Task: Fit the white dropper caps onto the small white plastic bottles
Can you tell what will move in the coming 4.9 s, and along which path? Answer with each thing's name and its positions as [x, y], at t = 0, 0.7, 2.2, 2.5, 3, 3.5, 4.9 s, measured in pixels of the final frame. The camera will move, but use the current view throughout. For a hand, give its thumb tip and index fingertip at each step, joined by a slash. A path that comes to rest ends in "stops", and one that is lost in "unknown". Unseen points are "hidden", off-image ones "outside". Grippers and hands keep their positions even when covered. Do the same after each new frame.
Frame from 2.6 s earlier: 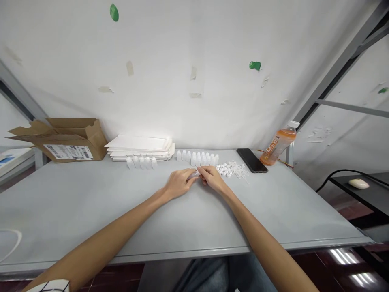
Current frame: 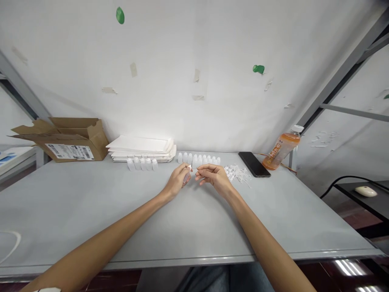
white dropper cap with tether: [190, 167] [195, 172] [196, 173] [195, 173] [196, 173] [195, 174] [188, 166]
left hand: [191, 166]/[191, 173] [194, 172]/[196, 177] [196, 173]/[198, 180] [196, 173]/[198, 180] [196, 173]/[198, 181] [196, 173]/[196, 183] [191, 169]/[189, 168]

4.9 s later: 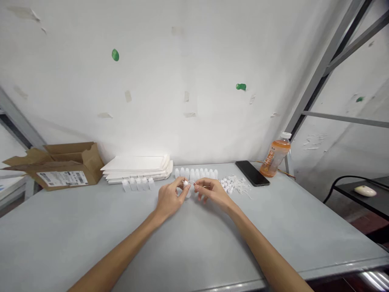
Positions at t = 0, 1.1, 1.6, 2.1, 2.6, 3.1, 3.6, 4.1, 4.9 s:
small white plastic bottle: [187, 191] [166, 190] [159, 181] stops
white dropper cap with tether: [185, 183] [164, 185] [157, 177] stops
small white plastic bottle: hidden hidden hidden hidden hidden hidden hidden [190, 179] [182, 192]
left hand: [189, 185]/[187, 184] [143, 159]/[148, 162] [142, 158]/[147, 164] [157, 165]/[161, 175] [178, 180]/[181, 184] [190, 185]/[192, 174] [193, 178]/[194, 174] [192, 180]/[190, 183] [185, 194]/[185, 193]
right hand: [193, 187]/[194, 188] [168, 194]/[168, 190] [159, 186]/[160, 181] [162, 191]/[161, 181] [195, 195]/[189, 191] [238, 173]/[234, 170] [240, 173]/[236, 174] stops

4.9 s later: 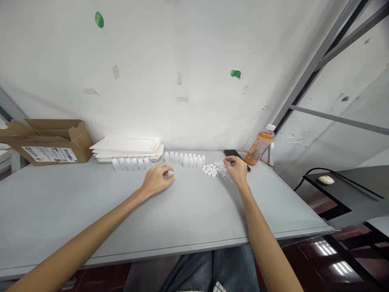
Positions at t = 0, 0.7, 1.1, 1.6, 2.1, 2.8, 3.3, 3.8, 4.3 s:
thin white dropper tip with tether: hidden [222, 163] [217, 147] [182, 165] [179, 169] [178, 173] [175, 174] stops
left hand: [172, 175]/[173, 174] [176, 177]/[169, 181] [176, 174]/[170, 178] [179, 175]/[176, 178] [179, 175]/[169, 183] [178, 176]/[176, 183] [171, 170]/[166, 183] stops
right hand: [226, 161]/[224, 161] [221, 163]/[220, 164] [218, 148]/[218, 149] [185, 166]/[184, 168] [183, 170]/[180, 172] [177, 175]/[176, 175] [172, 178]/[174, 177] [173, 180]/[173, 177] [173, 180]/[174, 181]

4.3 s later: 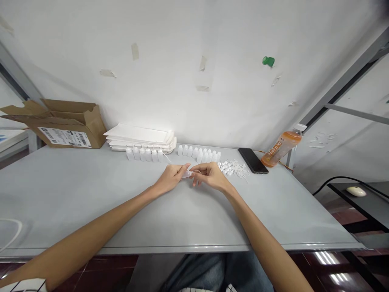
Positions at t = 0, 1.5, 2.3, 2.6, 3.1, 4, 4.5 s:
small white plastic bottle: [187, 174] [184, 164] [186, 166] [186, 167] [189, 169] stops
thin white dropper tip with tether: [190, 171] [193, 163] [194, 166] stops
left hand: [189, 165]/[179, 178] [192, 162]/[189, 164] [192, 167]/[191, 164] [194, 168]/[191, 167] [189, 170]/[193, 168] [192, 168]/[193, 164] [191, 171]/[195, 167]
right hand: [189, 175]/[188, 176] [193, 165]/[195, 163] [193, 167]/[194, 164] [195, 168]/[195, 166] [196, 168]/[193, 162] [195, 168]/[194, 164] [196, 169]/[196, 166]

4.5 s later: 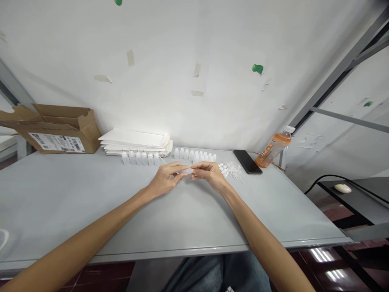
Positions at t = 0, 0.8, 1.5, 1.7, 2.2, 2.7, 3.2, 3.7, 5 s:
small white plastic bottle: [185, 171] [188, 172] [184, 168] [183, 167] [177, 169] [180, 171] stops
white screw cap: hidden hidden hidden hidden hidden hidden [216, 167] [199, 168] [188, 173]
left hand: [187, 173]/[191, 170] [184, 174]/[193, 174] [187, 172]/[190, 165] [187, 168]/[189, 166] [186, 168]/[182, 172] [185, 169]/[182, 176] stops
right hand: [192, 172]/[192, 169] [193, 172]/[194, 168] [193, 164]/[191, 164] [199, 158]/[197, 160] [223, 157]/[221, 159] [217, 164]/[215, 165] [217, 165]/[215, 167] [203, 163]/[203, 166] [190, 174]/[190, 176]

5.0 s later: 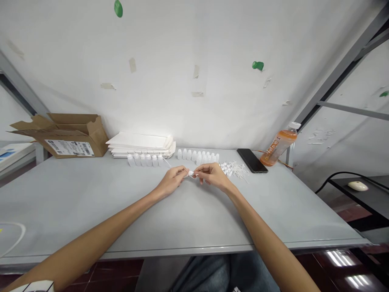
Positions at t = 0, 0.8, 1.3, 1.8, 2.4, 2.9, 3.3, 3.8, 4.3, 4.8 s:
left hand: [191, 169]/[186, 178] [185, 172]/[191, 168] [189, 173]/[194, 169] stops
right hand: [193, 174]/[193, 176] [191, 173]/[193, 179] [197, 163]/[204, 179] [194, 166]/[199, 180] [193, 165]/[199, 179] [192, 172]/[194, 170] [192, 167]/[197, 176] [192, 167]/[197, 174] [193, 166]/[198, 178] [193, 165]/[198, 178]

